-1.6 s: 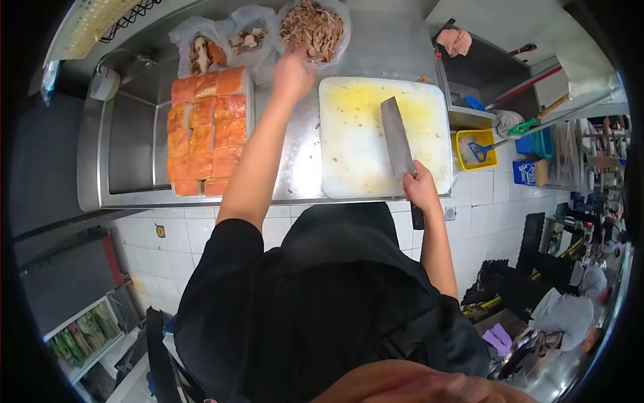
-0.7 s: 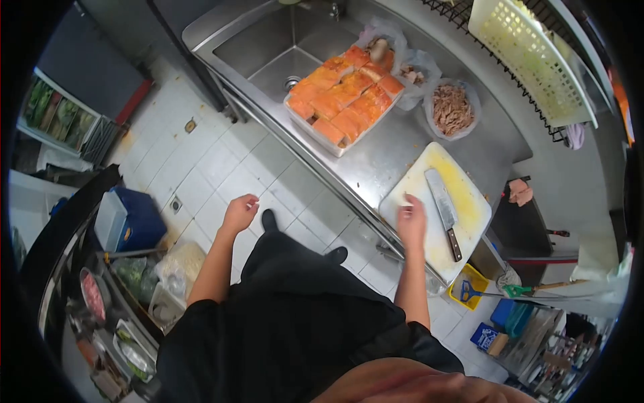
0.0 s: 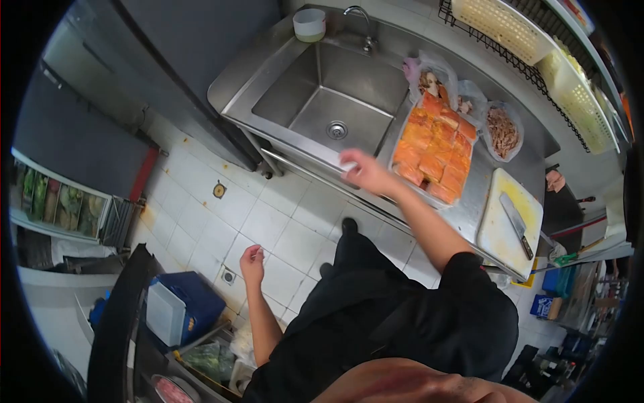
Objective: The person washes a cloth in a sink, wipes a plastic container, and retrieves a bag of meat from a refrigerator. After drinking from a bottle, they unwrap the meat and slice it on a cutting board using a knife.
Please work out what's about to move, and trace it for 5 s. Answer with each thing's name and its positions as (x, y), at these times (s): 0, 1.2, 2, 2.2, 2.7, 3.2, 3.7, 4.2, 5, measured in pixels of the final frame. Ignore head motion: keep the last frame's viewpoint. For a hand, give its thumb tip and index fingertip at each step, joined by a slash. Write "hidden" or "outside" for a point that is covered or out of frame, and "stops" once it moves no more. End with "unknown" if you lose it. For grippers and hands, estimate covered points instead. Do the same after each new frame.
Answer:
pink cloth: (412, 73) (412, 73) (417, 72) (417, 75) (321, 98) (240, 156) (223, 167) (170, 252) (157, 237)
translucent plastic container: (165, 313) (165, 313) (165, 313) (165, 313) (165, 313) (165, 313) (168, 315) (152, 288) (130, 242)
left hand: (260, 250)/(260, 247) (335, 40)/(342, 43) (313, 107)/(313, 100) (291, 116)/(288, 114) (215, 154)/(217, 159) (181, 306)/(195, 300) (176, 317)/(176, 316) (169, 299)/(171, 302) (138, 295)/(136, 286)
right hand: (346, 175)/(341, 158) (335, 33)/(331, 36) (388, 56)/(394, 60) (408, 66)/(410, 62) (311, 95)/(303, 98) (217, 163)/(222, 161) (192, 169)/(200, 171) (153, 246)/(157, 252) (145, 235)/(143, 224)

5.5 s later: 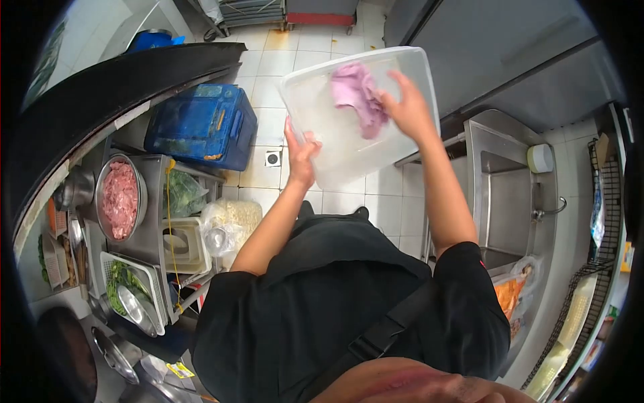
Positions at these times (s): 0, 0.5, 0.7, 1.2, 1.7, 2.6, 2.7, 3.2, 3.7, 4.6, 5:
pink cloth: (358, 97) (331, 97) (393, 82) (333, 154) (313, 166) (417, 159) (457, 155) (478, 221) (534, 244) stops
translucent plastic container: (359, 115) (361, 121) (362, 125) (370, 123) (367, 120) (424, 129) (440, 164) (462, 176) (503, 226) (511, 307) (511, 307)
left hand: (316, 146)/(292, 118) (305, 154)/(295, 119) (306, 158)/(294, 119) (307, 144)/(311, 117) (310, 146)/(305, 109) (358, 172)/(360, 140) (374, 187)/(382, 157) (434, 206)/(431, 179) (470, 222)/(467, 196) (434, 200)/(438, 191) (367, 101)/(362, 109)
right hand: (377, 95)/(390, 71) (342, 110)/(330, 92) (395, 91)/(396, 74) (355, 153)/(346, 151) (320, 163)/(310, 156) (457, 160)/(449, 145) (493, 161)/(486, 147) (513, 234)/(510, 226) (527, 269)/(526, 258) (536, 327)/(538, 336) (438, 128)/(438, 119)

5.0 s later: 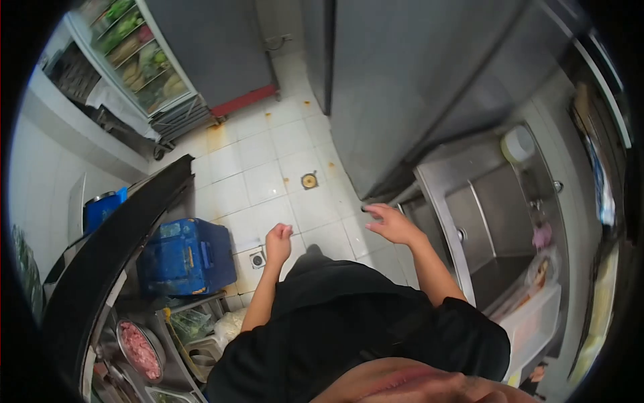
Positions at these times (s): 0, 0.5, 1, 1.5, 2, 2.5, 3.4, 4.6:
gray refrigerator door: (318, 50) (318, 50) (312, 18) outside outside outside stops
white plastic bag of meat: hidden hidden hidden outside outside outside outside (286, 80)
left hand: (289, 225)/(289, 233) (251, 155)/(250, 158) (239, 49)/(237, 48) outside outside outside outside outside
right hand: (371, 226)/(370, 209) (300, 34)/(314, 15) outside outside outside outside outside (290, 80)/(287, 78)

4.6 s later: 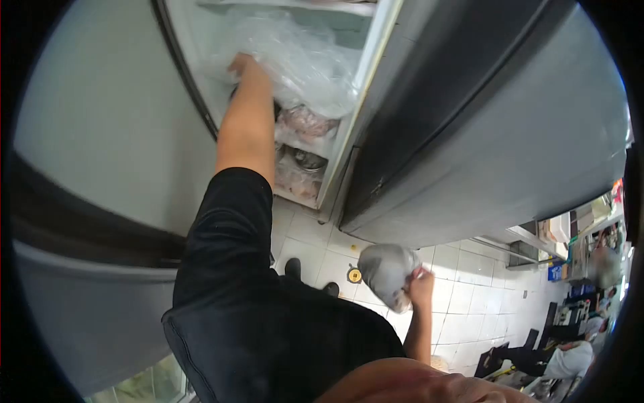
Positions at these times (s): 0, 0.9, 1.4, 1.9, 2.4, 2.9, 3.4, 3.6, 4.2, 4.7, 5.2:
white plastic bag of meat: (388, 275) hidden hidden (396, 356) (426, 355) (476, 343) (509, 330) (519, 325) (591, 242) (576, 207) (581, 214)
clear plastic sheet: (287, 60) (322, 78) hidden hidden hidden hidden hidden hidden hidden hidden hidden
left hand: (268, 60)/(256, 56) (329, 35)/(311, 20) (296, 57)/(285, 47) (376, 200)/(371, 197) (476, 262)/(475, 261) (479, 252)/(475, 252) (524, 225)/(520, 225) (536, 233)/(531, 234) (529, 231)/(525, 230) (544, 281)/(542, 281) (575, 234)/(574, 232)
right hand: (414, 276)/(414, 279) (388, 320)/(384, 321) (368, 354)/(363, 351) (383, 367)/(378, 361) (412, 369)/(408, 366) (447, 363)/(442, 361) (490, 347)/(489, 346) (511, 337)/(510, 336) (601, 240)/(599, 243) (572, 214)/(570, 215) (567, 247)/(567, 244)

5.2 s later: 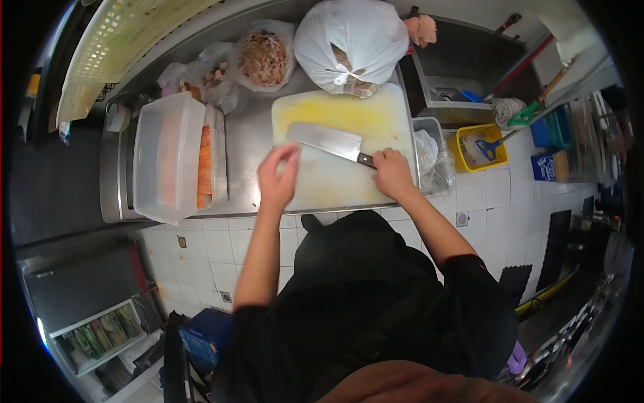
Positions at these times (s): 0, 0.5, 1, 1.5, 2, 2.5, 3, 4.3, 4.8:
cleaver with dark handle: (338, 144) (418, 165) (366, 87) (355, 50) (343, 48) (341, 42) (337, 69) (335, 28) (359, 69)
white plastic bag of meat: (351, 44) (360, 45) (349, 40) (340, 38) (330, 34) (332, 35) (327, 35) (364, 34) (347, 45)
left hand: (295, 157)/(293, 149) (346, 86)/(342, 75) (344, 72)/(341, 71) (329, 69)/(331, 76) (308, 70)/(312, 76) (308, 47)/(305, 56) (288, 73)/(293, 76) (300, 32)/(300, 36) (263, 100)/(264, 103)
right hand: (379, 174)/(380, 162) (429, 215)/(433, 206) (373, 121)/(380, 124) (361, 86)/(372, 90) (351, 80)/(359, 82) (351, 72)/(358, 77) (347, 97)/(355, 101) (335, 51)/(344, 57) (363, 103)/(370, 112)

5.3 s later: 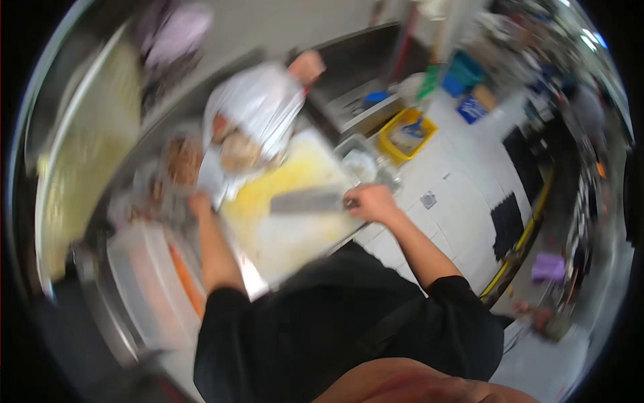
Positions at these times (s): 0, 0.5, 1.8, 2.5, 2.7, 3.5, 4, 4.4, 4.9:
plastic-wrapped slab of meat: (241, 152) (241, 152) (253, 142) (239, 167) (198, 186) (192, 257) (232, 207) (261, 224) (276, 225)
left hand: (200, 190)/(196, 194) (236, 182)/(231, 174) (234, 152)/(239, 147) (228, 201)/(227, 181) (205, 197)/(219, 179) (196, 266)/(197, 246) (219, 231)/(210, 199) (245, 242)/(235, 222) (246, 209)/(237, 208)
right hand: (354, 212)/(349, 201) (341, 209)/(335, 202) (277, 124)/(282, 127) (256, 186)/(262, 150) (239, 212)/(223, 178) (232, 138)/(235, 132) (261, 202)/(237, 188) (296, 236)/(274, 226) (335, 282)/(319, 263)

